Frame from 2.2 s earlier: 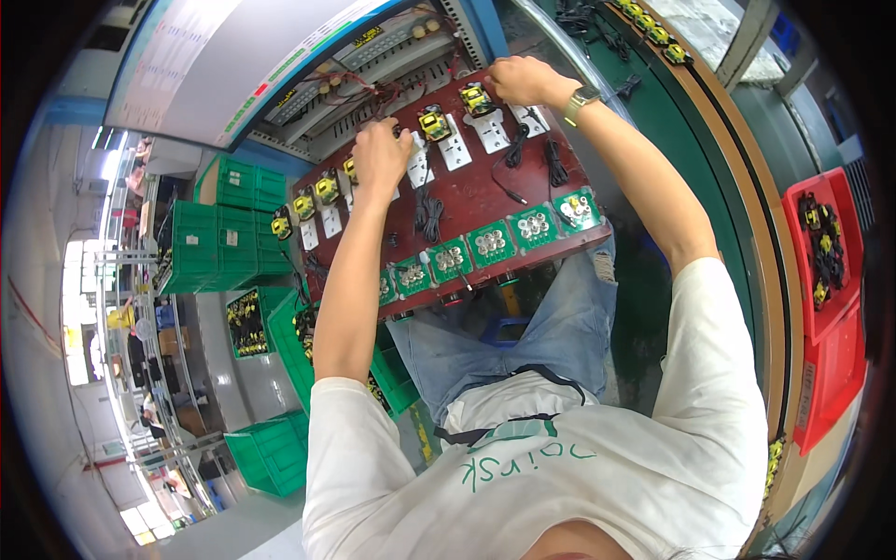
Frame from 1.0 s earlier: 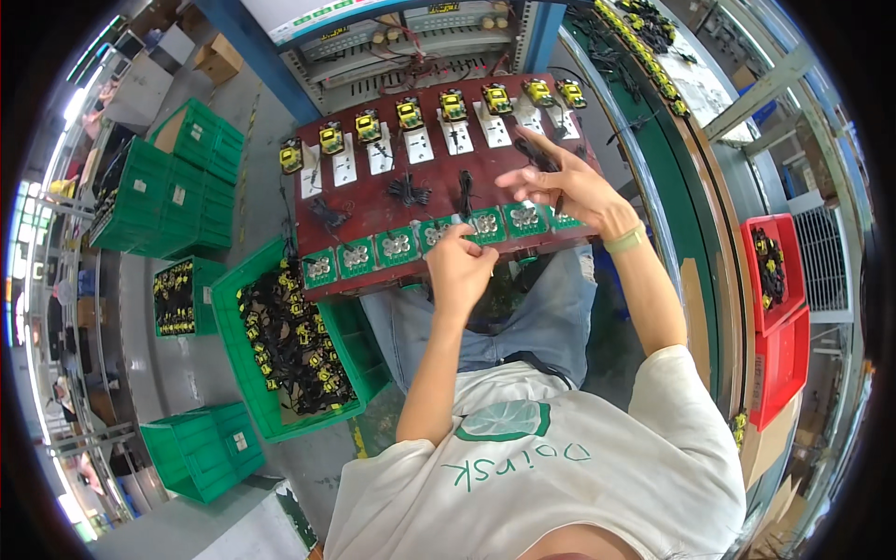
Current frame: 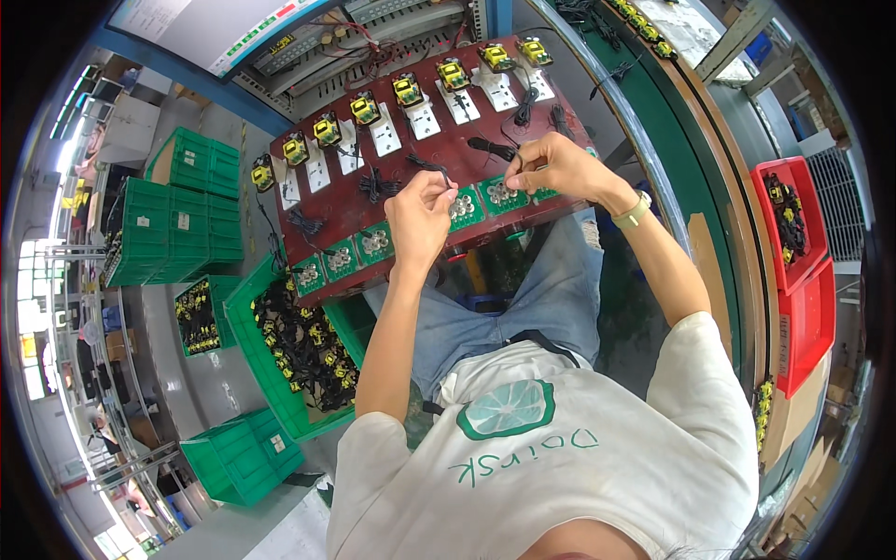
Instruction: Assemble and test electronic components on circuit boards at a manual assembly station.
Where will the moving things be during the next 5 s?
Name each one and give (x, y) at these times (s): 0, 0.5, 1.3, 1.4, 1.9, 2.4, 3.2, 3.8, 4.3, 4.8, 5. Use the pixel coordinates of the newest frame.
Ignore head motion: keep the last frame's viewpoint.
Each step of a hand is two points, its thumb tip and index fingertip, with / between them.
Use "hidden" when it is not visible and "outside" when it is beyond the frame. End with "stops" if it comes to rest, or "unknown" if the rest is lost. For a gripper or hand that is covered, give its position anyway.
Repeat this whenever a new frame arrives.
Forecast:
right hand: (514, 183)/(517, 183) (505, 181)/(511, 173) (507, 180)/(517, 175) (507, 181)/(517, 175) (504, 191)/(504, 180) (567, 156)/(569, 153) (588, 150)/(591, 145) (587, 154)/(591, 149) (587, 152)/(588, 147) (595, 162)/(595, 155) (609, 193)/(609, 184)

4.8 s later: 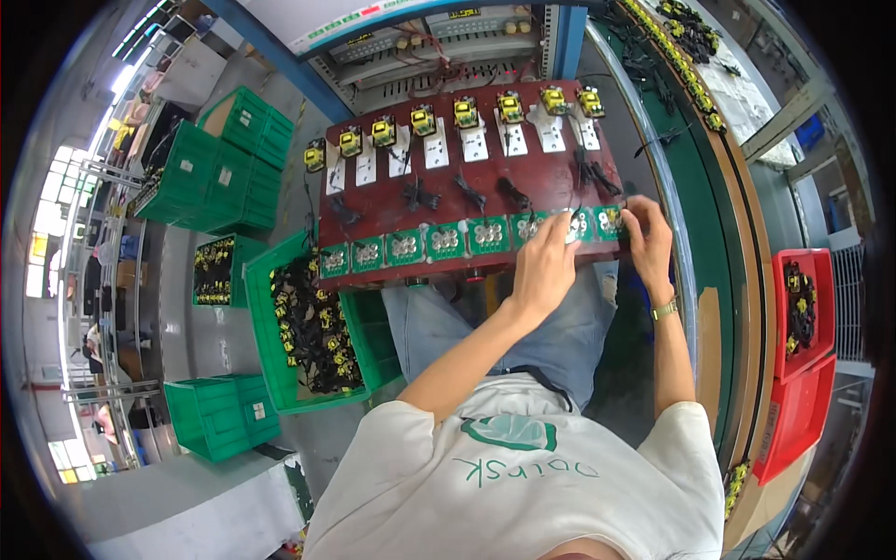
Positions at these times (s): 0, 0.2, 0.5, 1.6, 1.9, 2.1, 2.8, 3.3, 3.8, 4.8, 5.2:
yellow circuit board with black cable: (315, 157) (315, 157) (315, 157) (315, 157) (315, 157) (315, 157) (321, 142) (287, 127) (295, 378) (314, 373) (279, 382)
yellow circuit board with black cable: (350, 143) (350, 143) (350, 143) (350, 143) (350, 143) (350, 143) (364, 134) (321, 105) (281, 358) (303, 359) (276, 373)
yellow circuit board with black cable: (384, 132) (384, 132) (384, 132) (384, 132) (384, 132) (386, 126) (363, 75) (388, 154) (277, 289) (307, 323) (293, 361)
left hand: (570, 246)/(571, 226) (506, 316)/(505, 303) (422, 355)/(421, 350) (362, 250)/(349, 254) (338, 250)/(328, 260) (340, 242)/(331, 254) (383, 137)/(351, 132) (341, 120)/(310, 131) (282, 346)/(293, 362) (314, 354)/(314, 372) (334, 396)/(318, 402)
right hand: (626, 218)/(627, 210) (632, 249)/(635, 241) (541, 284)/(541, 282) (372, 231)/(386, 223) (382, 219)/(397, 217) (391, 132)/(403, 121) (355, 95)/(372, 72) (386, 173)/(379, 140) (283, 284)/(271, 249) (322, 327)/(305, 305) (304, 367)/(290, 355)

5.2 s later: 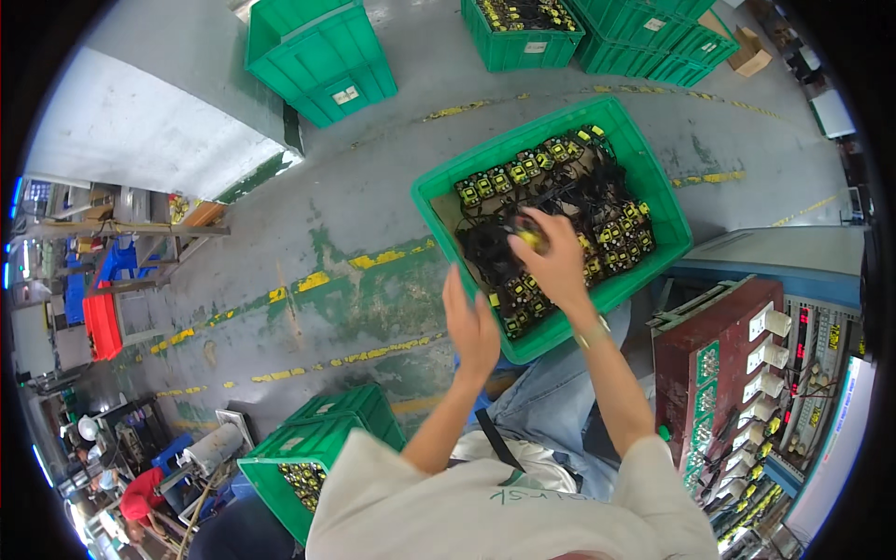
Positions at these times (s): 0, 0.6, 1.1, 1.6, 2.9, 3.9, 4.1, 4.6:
yellow circuit board with black cable: (528, 234) (450, 193) hidden hidden hidden hidden hidden hidden
yellow circuit board with black cable: (772, 423) (772, 423) (767, 422) (767, 394) (773, 298) (764, 268) (774, 307) (785, 323)
left hand: (479, 296)/(456, 267) (480, 378)/(486, 357) (663, 430)/(670, 421) (690, 434)/(695, 431) (732, 339)/(736, 332) (692, 330)/(701, 327) (699, 332)/(704, 324) (596, 285)/(590, 279)
right hand: (516, 246)/(527, 215) (432, 201)/(443, 199) (756, 423)/(776, 408) (752, 402)/(770, 387) (767, 300)/(775, 291) (753, 278)/(764, 270) (762, 309)/(788, 296) (730, 525)/(716, 535)

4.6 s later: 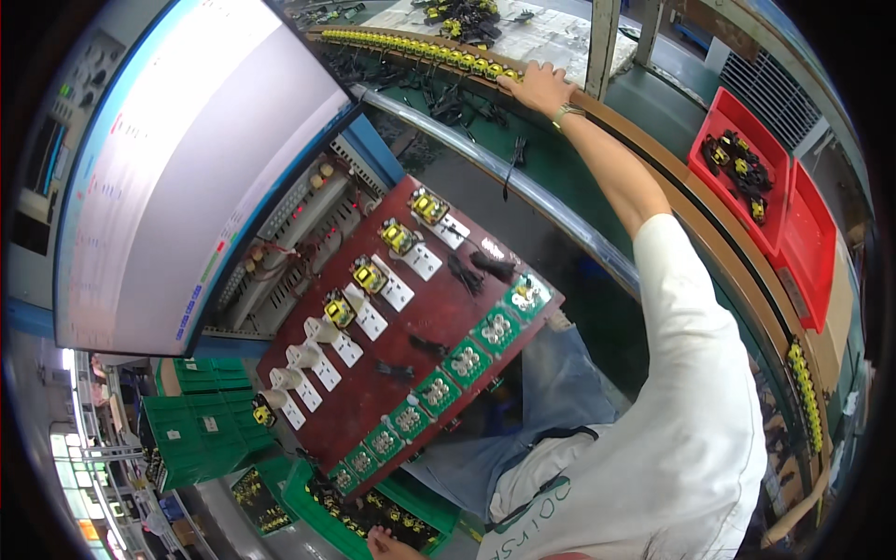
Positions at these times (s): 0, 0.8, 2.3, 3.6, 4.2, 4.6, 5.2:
yellow circuit board with black cable: (515, 76) (673, 191) (300, 435) (277, 391) stops
yellow circuit board with black cable: hidden (683, 200) (339, 375) (293, 368) stops
yellow circuit board with black cable: hidden hidden (359, 374) (310, 291) (306, 333) (313, 338) (313, 338)
left hand: (370, 531)/(372, 526) (637, 260)/(649, 231) (333, 442)/(288, 416) (335, 429)/(308, 419) (364, 421)/(351, 421) (369, 418)/(366, 422) (345, 467)/(340, 456)
right hand: (499, 79)/(529, 76) (666, 200)/(686, 178) (356, 402)/(329, 376) (312, 310)/(320, 301) (283, 328)/(283, 317) (335, 380)/(339, 368) (378, 424)/(381, 421)

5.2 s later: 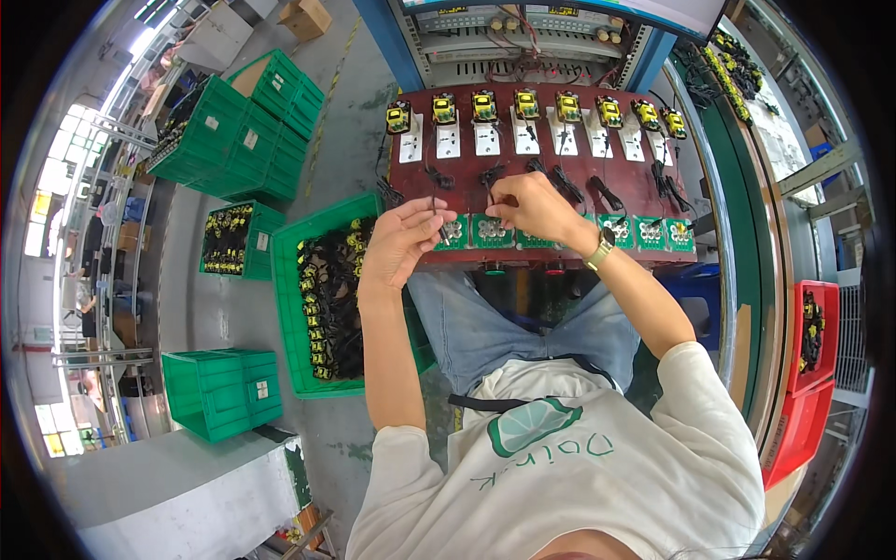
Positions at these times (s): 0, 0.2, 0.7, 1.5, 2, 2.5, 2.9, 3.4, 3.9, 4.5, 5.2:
left hand: (435, 221)/(438, 208) (436, 223)/(434, 211) (440, 221)/(439, 212) (444, 251)/(433, 234) (486, 293)/(477, 283) (492, 280)/(477, 271) (488, 279)/(473, 273) (558, 274)/(550, 267) (575, 215)/(560, 219) (600, 276)/(581, 275) (603, 147)/(593, 126)
right hand: (497, 213)/(504, 214) (493, 216)/(495, 212) (538, 210)/(531, 206) (555, 203)/(554, 198) (536, 218)/(540, 213) (585, 222)/(584, 206) (626, 314)/(625, 307) (628, 266)/(632, 260) (606, 226)/(614, 220) (645, 234)/(654, 229) (676, 223)/(687, 224)

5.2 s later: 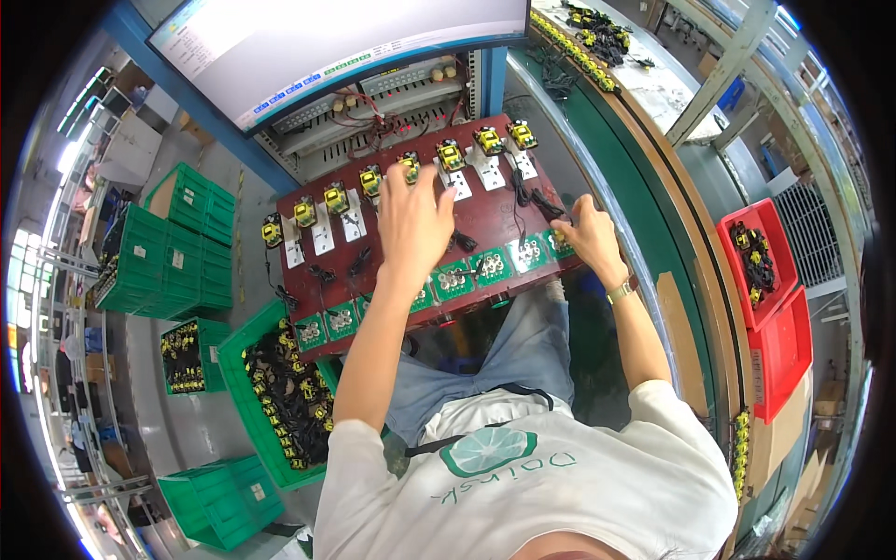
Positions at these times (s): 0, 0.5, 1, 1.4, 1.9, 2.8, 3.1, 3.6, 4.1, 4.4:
yellow circuit board with black cable: (409, 168) (408, 164) (411, 170) (315, 453) (288, 434) (314, 459) (314, 458) (314, 462) hidden hidden
yellow circuit board with black cable: (489, 141) (489, 141) (546, 109) (542, 107) (406, 94) (265, 400) (281, 414) (289, 428) hidden hidden
yellow circuit board with black cable: (522, 134) (522, 134) (552, 112) (569, 100) (459, 95) (272, 397) (286, 423) (295, 439) hidden hidden
left hand: (451, 194)/(437, 177) (471, 155)/(443, 140) (509, 163)/(464, 133) (318, 443)/(284, 439) (285, 429)/(263, 435) (306, 437)/(296, 453) (332, 438)/(308, 448) (326, 440)/(301, 446) (331, 435)/(310, 425) (317, 430)/(288, 440)
right hand: (563, 228)/(575, 224) (545, 209)/(556, 196) (528, 111)/(549, 112) (517, 99)/(550, 94) (418, 57)/(389, 56) (273, 403)/(278, 395) (289, 430)/(292, 411) (302, 438)/(289, 425) (290, 435)/(272, 430) (361, 446)/(353, 436)

